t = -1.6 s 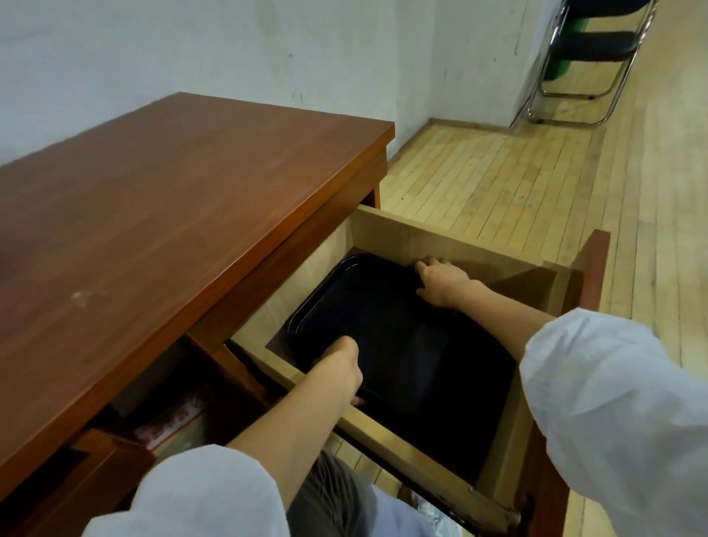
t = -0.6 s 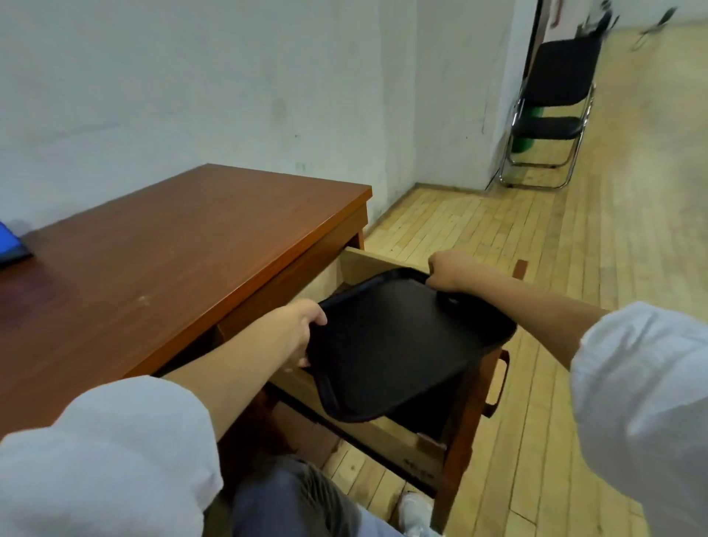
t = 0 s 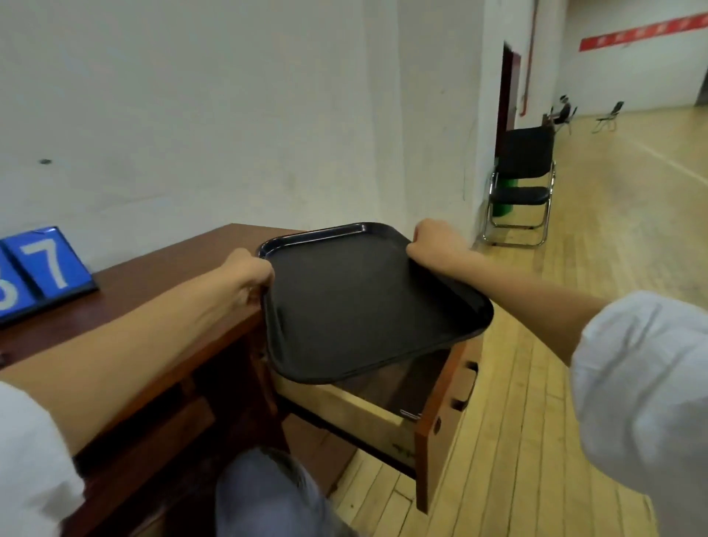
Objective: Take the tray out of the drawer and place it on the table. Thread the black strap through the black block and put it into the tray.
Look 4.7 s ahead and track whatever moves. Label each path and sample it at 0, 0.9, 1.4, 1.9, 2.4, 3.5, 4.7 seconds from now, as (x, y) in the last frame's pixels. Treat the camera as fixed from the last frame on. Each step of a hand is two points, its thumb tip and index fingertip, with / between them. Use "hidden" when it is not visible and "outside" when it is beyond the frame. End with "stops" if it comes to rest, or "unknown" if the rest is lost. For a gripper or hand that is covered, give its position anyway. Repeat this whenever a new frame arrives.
black plastic tray: (367, 301) (133, 330) (105, 339) (91, 323) stops
left hand: (265, 285)/(268, 274) (34, 365)/(36, 362) outside outside outside outside outside
right hand: (415, 247)/(418, 249) (179, 286)/(179, 278) (146, 299)/(133, 280) outside outside outside outside

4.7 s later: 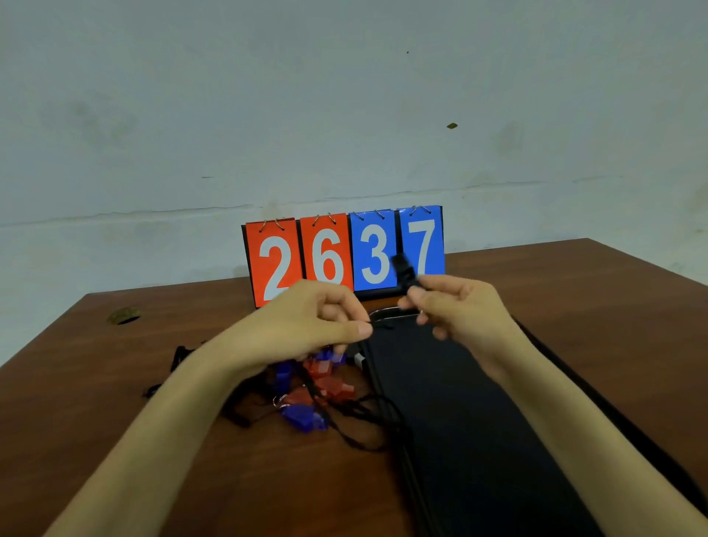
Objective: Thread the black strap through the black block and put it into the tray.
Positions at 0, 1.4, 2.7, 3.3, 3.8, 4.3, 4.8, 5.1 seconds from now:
black whistle with black strap: (405, 272) (381, 316) (392, 282) (373, 336) (347, 345) (389, 285) (382, 328) (350, 354)
left hand: (374, 325)/(372, 328) (388, 337)/(379, 339) (377, 318)/(386, 333) (372, 328)/(362, 343) (367, 310)/(356, 344) (370, 300)/(370, 327) (377, 314)/(365, 333) (370, 311)/(350, 331)
right hand: (412, 292)/(406, 278) (396, 319)/(395, 305) (403, 297)/(406, 289) (383, 338)/(376, 326) (367, 356)/(362, 347) (401, 300)/(403, 293) (388, 330)/(383, 319) (370, 361)/(366, 355)

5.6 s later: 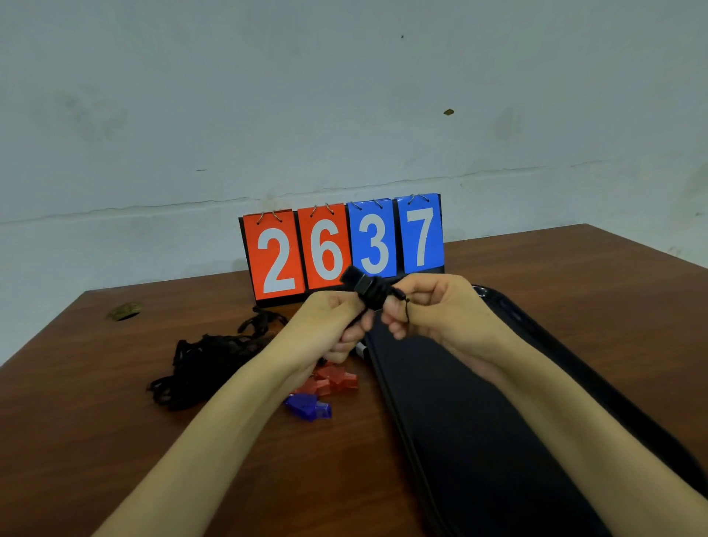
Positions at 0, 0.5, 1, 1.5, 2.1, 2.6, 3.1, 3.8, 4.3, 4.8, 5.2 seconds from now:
black whistle with black strap: (370, 288) (380, 287) (378, 298) (379, 304) (374, 331) (374, 330) (374, 328) (371, 334) (364, 345) (360, 345) (407, 314)
left hand: (369, 289)/(372, 329) (378, 310)/(380, 318) (368, 283)/(365, 280) (375, 296)/(368, 283) (364, 319)/(359, 332) (364, 315)/(369, 305) (363, 321)/(368, 316) (367, 325)/(377, 316) (365, 320)/(375, 323) (360, 310)/(358, 306) (334, 300)/(340, 300)
right hand: (383, 308)/(378, 307) (395, 299)/(397, 290) (391, 306)/(389, 292) (386, 309)/(384, 292) (376, 332)/(370, 324) (380, 325)/(374, 312) (376, 327)/(370, 318) (380, 331)/(374, 321) (376, 336)/(368, 329) (375, 342)/(368, 341) (418, 313)/(415, 310)

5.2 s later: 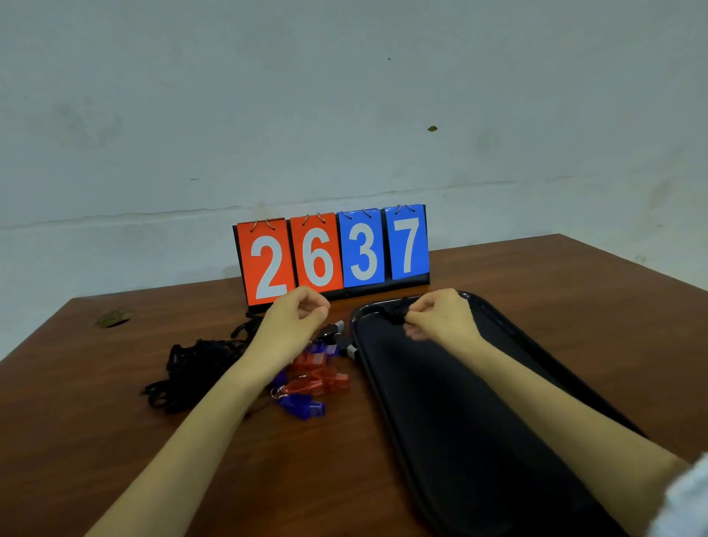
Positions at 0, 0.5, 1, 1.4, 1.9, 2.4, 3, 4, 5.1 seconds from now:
gray-tipped black whistle with black strap: (332, 330) (332, 330) (325, 336) (322, 330) (336, 314) (409, 264) (414, 290) (375, 273) (354, 330)
left hand: (328, 304)/(333, 303) (284, 383)/(310, 374) (287, 400)/(317, 372) (282, 388)/(319, 363) (321, 321)/(325, 316) (319, 312)/(294, 326) (259, 322)/(257, 322) (381, 295)/(382, 274) (351, 321)/(353, 321)
right hand: (405, 316)/(403, 314) (414, 312)/(418, 329) (334, 331)/(327, 323) (321, 334)/(318, 325) (327, 315)/(322, 296) (412, 247)/(393, 245) (398, 282)/(408, 288) (383, 287)/(376, 273) (363, 332)/(354, 325)

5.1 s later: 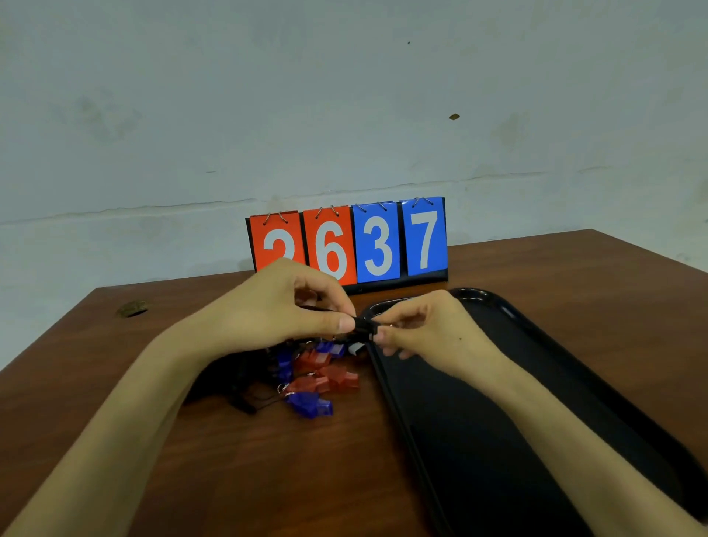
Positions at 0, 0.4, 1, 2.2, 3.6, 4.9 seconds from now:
gray-tipped black whistle with black strap: (361, 329) (358, 295) (377, 317) (382, 292) (382, 293) (387, 281)
left hand: (357, 320)/(359, 320) (360, 301)/(363, 330) (382, 322)/(373, 328) (376, 313)/(371, 327) (383, 316)/(376, 341) (359, 303)/(370, 293)
right hand: (372, 331)/(363, 324) (375, 313)/(364, 306) (383, 325)/(378, 312) (397, 302)/(398, 291) (397, 302)/(395, 297) (395, 300)/(387, 299)

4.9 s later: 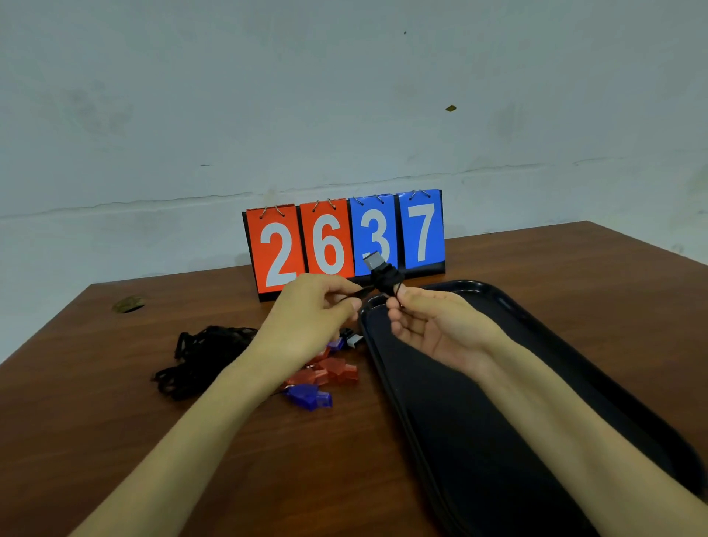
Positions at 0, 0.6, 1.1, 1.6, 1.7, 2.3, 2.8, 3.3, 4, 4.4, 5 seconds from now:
gray-tipped black whistle with black strap: (384, 273) (375, 284) (370, 291) (370, 302) (370, 303) (367, 314) (364, 329) (364, 328) (368, 332) (359, 337) (452, 302)
left hand: (356, 295)/(367, 286) (390, 305)/(399, 291) (362, 282)/(354, 256) (361, 289)/(364, 272) (365, 291)/(367, 277) (353, 301)/(364, 299) (365, 307)/(370, 312) (356, 312)/(376, 306) (359, 323)/(371, 317) (361, 306)/(363, 306) (327, 296)/(332, 287)
right hand: (392, 292)/(384, 291) (386, 297)/(372, 302) (377, 299)/(379, 295) (372, 307)/(376, 302) (373, 307)/(378, 302) (368, 317)/(371, 311) (368, 323)/(372, 318) (369, 325)/(370, 318) (373, 325)/(375, 323) (361, 332)/(363, 327) (461, 305)/(461, 312)

